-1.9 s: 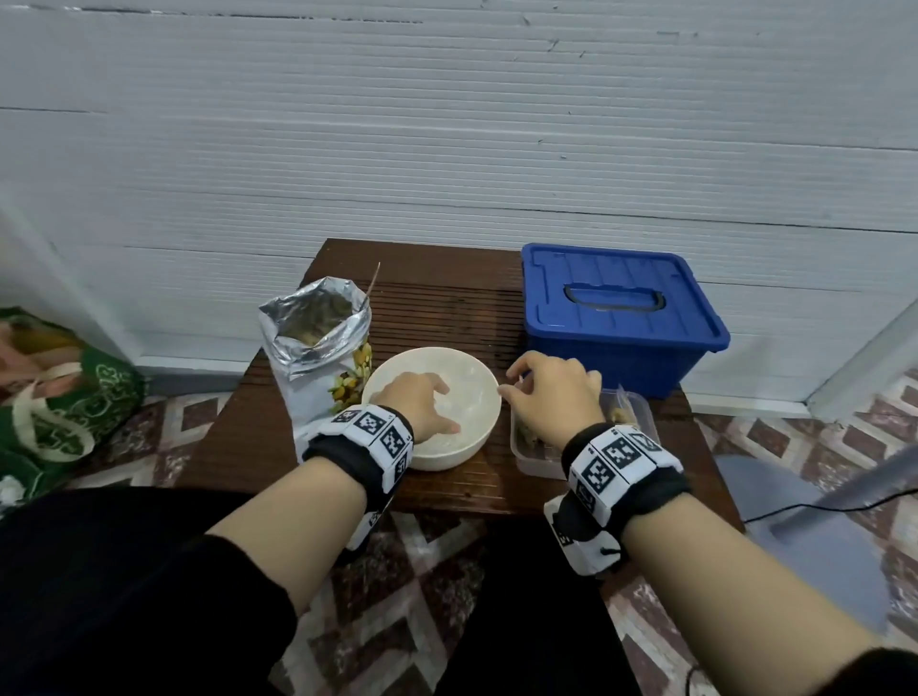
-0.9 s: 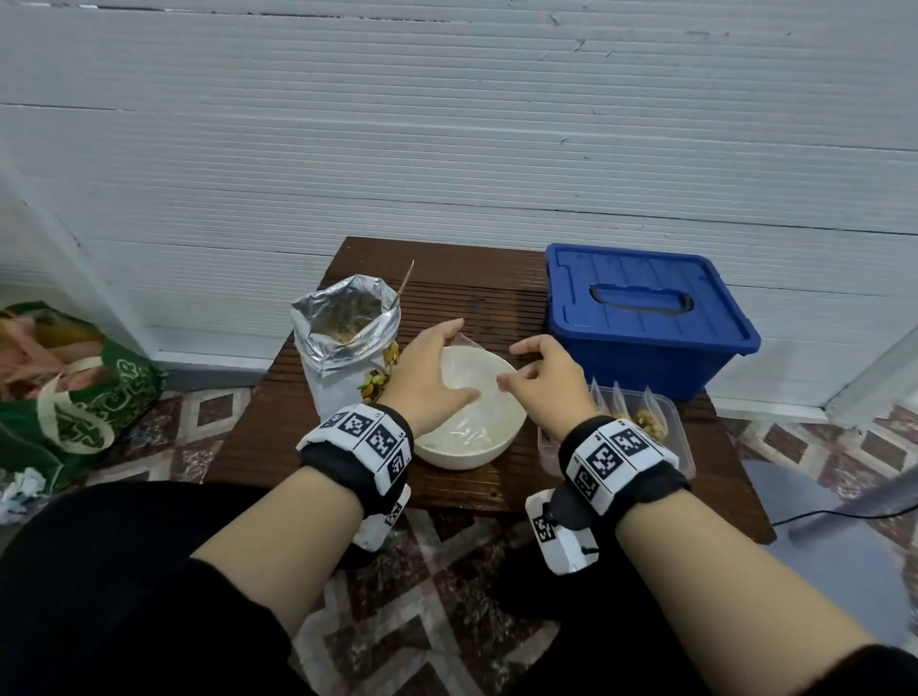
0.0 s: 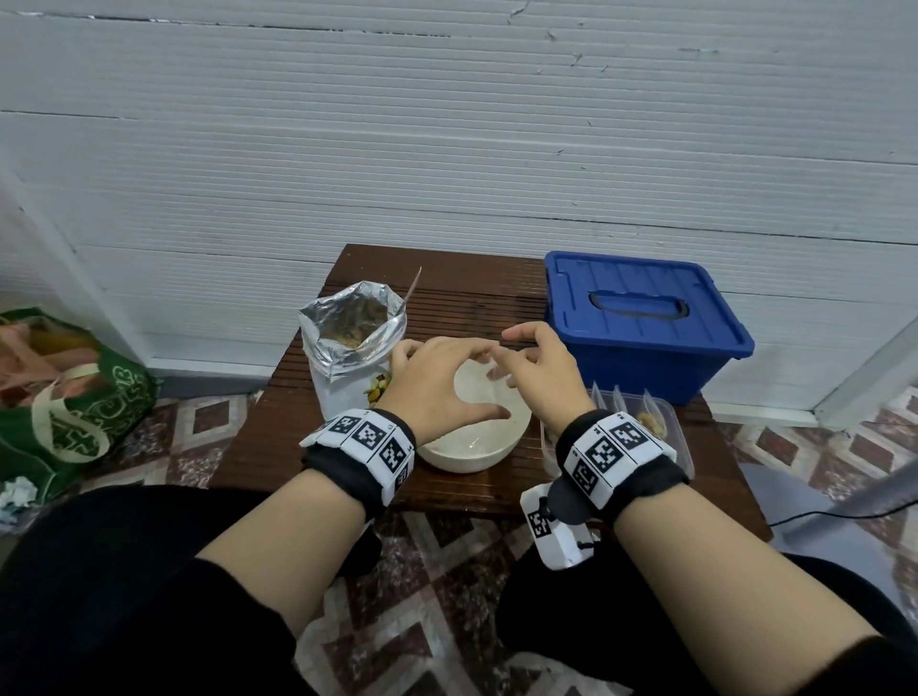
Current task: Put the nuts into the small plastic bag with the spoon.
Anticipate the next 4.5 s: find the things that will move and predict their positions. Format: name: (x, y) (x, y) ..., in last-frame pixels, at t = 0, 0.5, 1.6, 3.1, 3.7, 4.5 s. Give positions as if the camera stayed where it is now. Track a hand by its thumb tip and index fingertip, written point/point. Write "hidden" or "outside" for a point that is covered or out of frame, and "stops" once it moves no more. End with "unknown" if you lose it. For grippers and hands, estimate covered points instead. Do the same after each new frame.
metal spoon: (409, 293) (409, 293) (409, 293) (393, 314) (424, 307) (427, 262)
small clear zip bag: (482, 373) (475, 372) (465, 347) (325, 298) (323, 292) (329, 304)
left hand: (514, 411)/(500, 349) (510, 407)/(490, 355) (496, 369)/(481, 325) (361, 314)/(346, 284) (354, 310)/(342, 277) (372, 322)/(355, 289)
right hand: (496, 349)/(501, 336) (502, 369)/(498, 344) (481, 320)/(478, 333) (399, 292)/(386, 303) (459, 268)/(439, 280) (468, 216)/(441, 229)

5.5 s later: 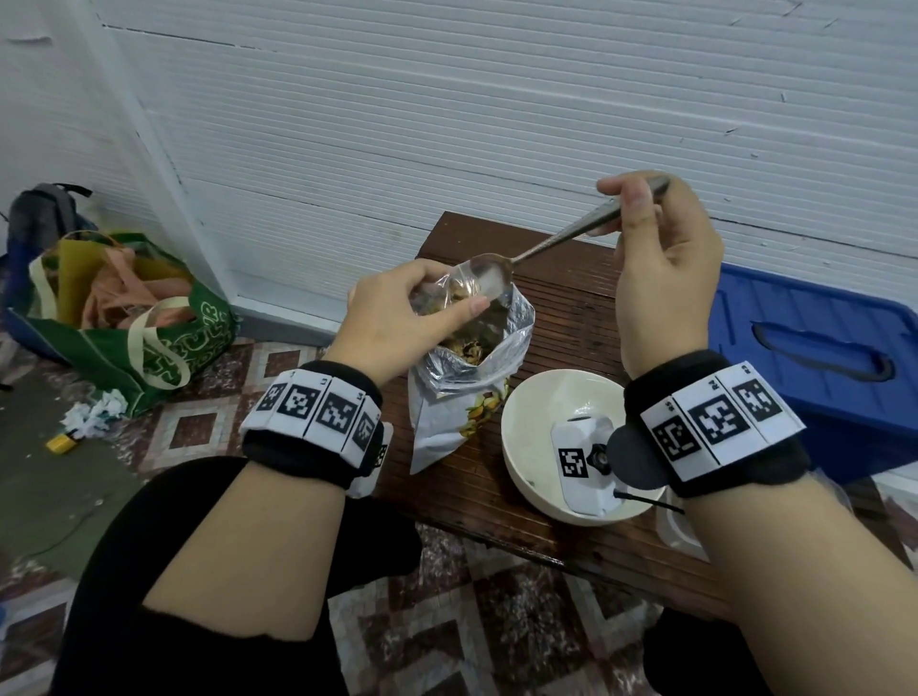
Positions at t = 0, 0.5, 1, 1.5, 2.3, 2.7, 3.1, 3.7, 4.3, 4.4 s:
metal spoon: (565, 235) (574, 262) (509, 322) (538, 319) (562, 259) (534, 256) (550, 220) (503, 299) (516, 321) (521, 317)
small clear zip bag: (449, 291) (445, 289) (443, 291) (433, 281) (435, 298) (444, 298) (437, 280) (426, 275) (423, 273) (422, 268)
left hand: (489, 304)/(467, 288) (484, 305)/(466, 289) (485, 304)/(467, 289) (473, 299)/(453, 271) (478, 322)/(460, 279) (506, 319)/(480, 286) (492, 287)/(462, 285) (469, 283)/(448, 281) (465, 278)/(446, 275) (460, 272)/(440, 271)
right hand: (635, 186)/(601, 195) (652, 207)/(617, 218) (519, 301)/(497, 315) (597, 273)/(566, 283) (632, 213)/(593, 225) (591, 202)/(558, 218) (623, 164)/(591, 176) (534, 265)/(510, 267) (559, 272)/(532, 292) (574, 271)/(543, 298)

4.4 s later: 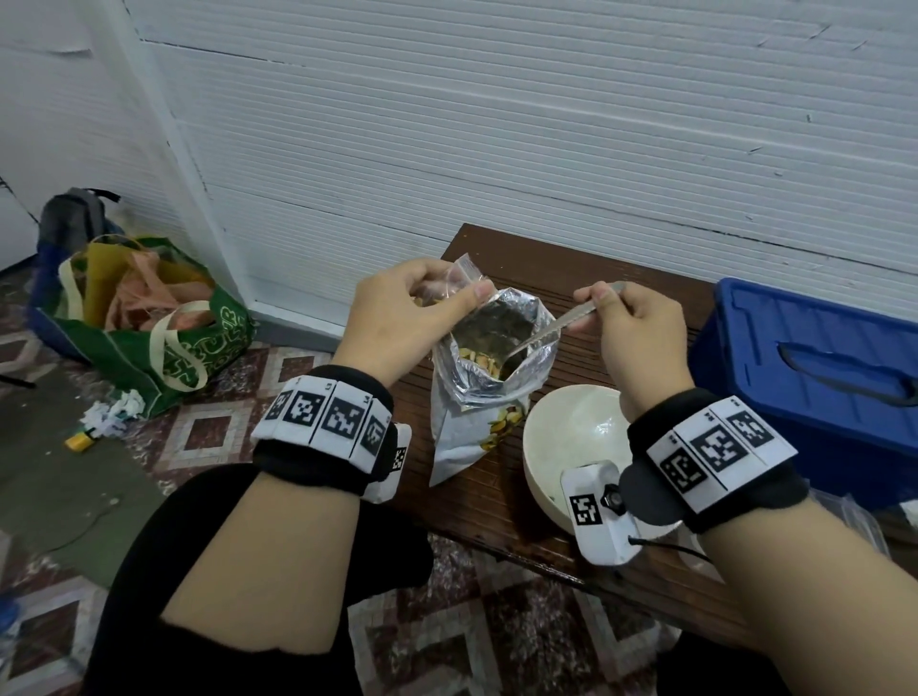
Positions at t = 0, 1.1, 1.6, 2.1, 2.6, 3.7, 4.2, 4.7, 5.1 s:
metal spoon: (546, 332) (562, 257) (604, 210) (546, 327) (559, 320) stops
small clear zip bag: (452, 281) (480, 306) (451, 279) (473, 268) (515, 284) (860, 502) outside (897, 543) (891, 561)
left hand: (490, 287)/(469, 285) (543, 323)/(509, 299) (496, 290)/(478, 279) (500, 282)/(486, 258) (546, 293)/(535, 266) (819, 515)/(815, 466) (814, 518)/(794, 457) (794, 513)/(775, 458) (706, 447)/(709, 428)
right hand: (602, 287)/(571, 314) (622, 199)/(586, 217) (715, 154)/(676, 160) (573, 286)/(558, 301) (606, 256)/(595, 288) (859, 447)/(854, 485) outside (908, 520)/(906, 551) (881, 477)/outside

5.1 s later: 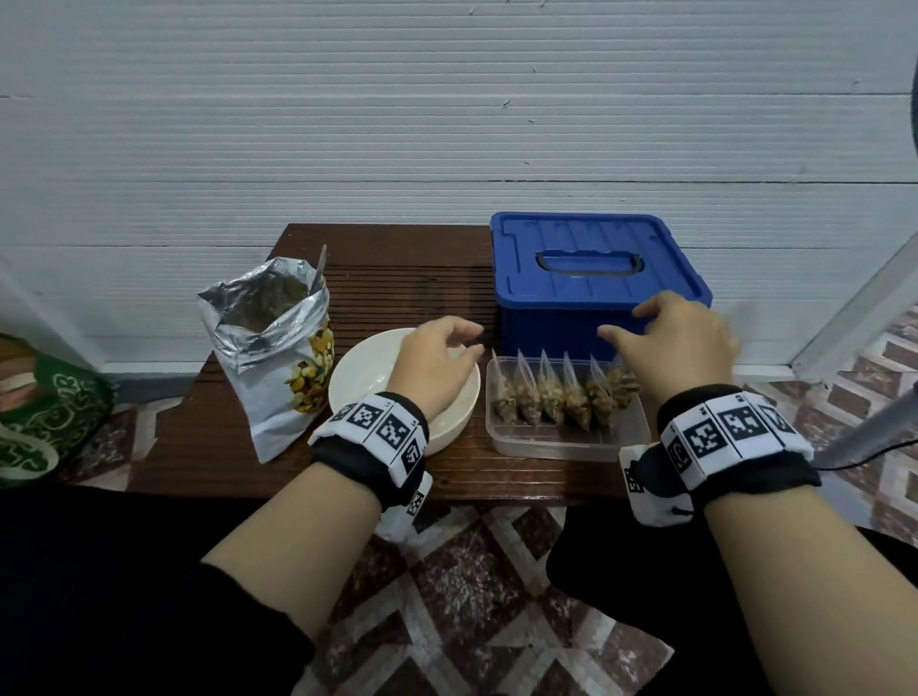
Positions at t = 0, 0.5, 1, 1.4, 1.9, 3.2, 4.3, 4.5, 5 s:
metal spoon: (320, 268) (320, 268) (320, 268) (320, 268) (320, 268) hidden (276, 296) (296, 292) (333, 272)
small clear zip bag: hidden hidden (465, 345) (479, 329) (480, 337) (366, 289) (213, 281) (211, 284) (196, 271)
left hand: (478, 345)/(481, 330) (442, 389)/(434, 363) (436, 339)/(431, 335) (450, 324)/(442, 309) (515, 375)/(496, 298) (393, 298)/(383, 266) (244, 291)/(240, 270) (246, 295)/(238, 270) (239, 289)/(213, 250)
right hand: (599, 324)/(636, 318) (567, 304)/(598, 295) (493, 328)/(518, 317) (502, 331)/(506, 334) (490, 335)/(492, 343) (456, 285)/(451, 305) (266, 260)/(272, 283) (286, 252)/(295, 280) (364, 206)/(350, 235)

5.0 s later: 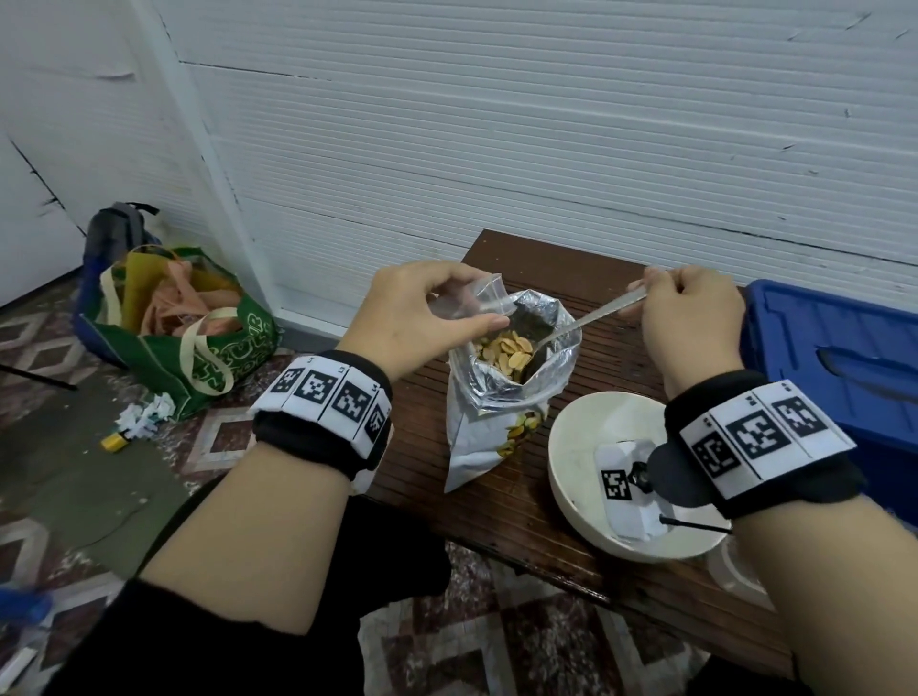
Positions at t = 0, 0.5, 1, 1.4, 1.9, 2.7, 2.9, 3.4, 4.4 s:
metal spoon: (581, 321) (633, 273) (588, 278) (602, 234) (565, 306) (558, 340) (574, 327) (622, 273) (584, 278)
small clear zip bag: (470, 299) (481, 308) (506, 316) (502, 289) (482, 289) (481, 289) (471, 288) (475, 307) (486, 312)
left hand: (506, 328)/(493, 281) (512, 337)/(498, 292) (543, 341)/(523, 304) (537, 306)/(511, 296) (520, 307)/(499, 297) (525, 311)/(503, 292) (508, 310)/(491, 291) (512, 331)/(492, 306) (525, 334)/(505, 300)
right hand: (655, 264)/(622, 291) (734, 206)/(692, 235) (662, 213)/(625, 241) (690, 167)/(664, 186) (620, 245)/(599, 257) (617, 285)/(592, 310) (648, 271)/(619, 294) (726, 207)/(683, 230) (668, 217)/(632, 241)

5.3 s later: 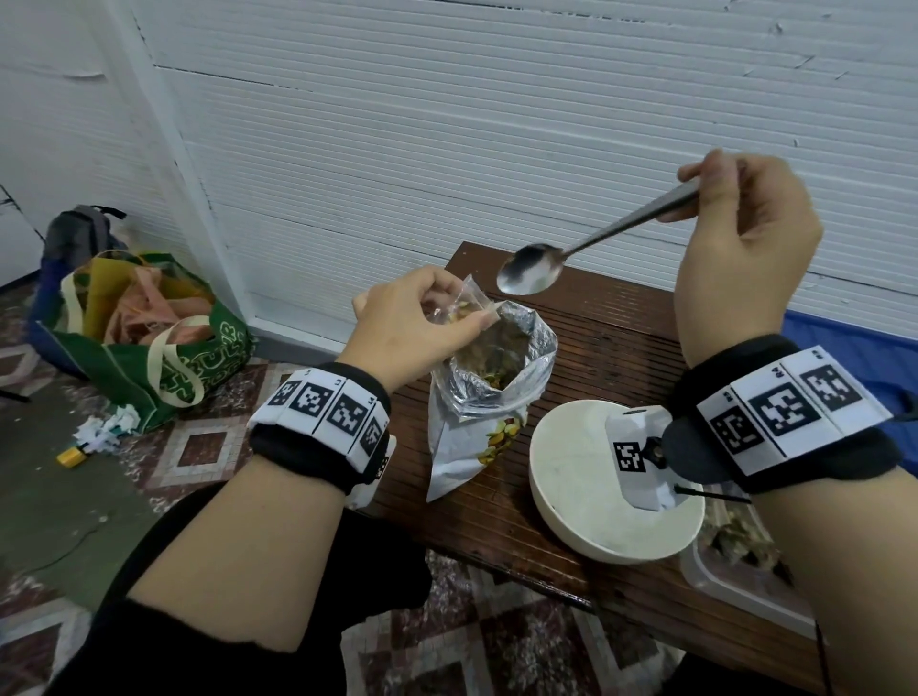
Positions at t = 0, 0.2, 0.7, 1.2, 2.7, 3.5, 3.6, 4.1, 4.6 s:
metal spoon: (610, 231) (562, 294) (504, 345) (544, 344) (563, 275) (546, 351) (540, 354) (556, 352) (573, 350)
small clear zip bag: (462, 304) (462, 306) (465, 307) (466, 308) (485, 322) (475, 278) (484, 277) (638, 337) (745, 454)
left hand: (504, 312)/(471, 304) (502, 316)/(466, 309) (494, 319)/(470, 307) (498, 321)/(474, 313) (531, 345)/(506, 303) (510, 282)/(486, 266) (516, 281)/(499, 261) (662, 348)/(653, 295) (745, 509)/(735, 413)
right hand: (722, 159)/(689, 177) (626, 231)/(601, 244) (522, 342)/(509, 342) (578, 307)/(556, 322) (640, 201)/(610, 223) (578, 293)/(572, 315) (558, 310)/(559, 330) (702, 293)/(674, 343) (776, 418)/(765, 452)

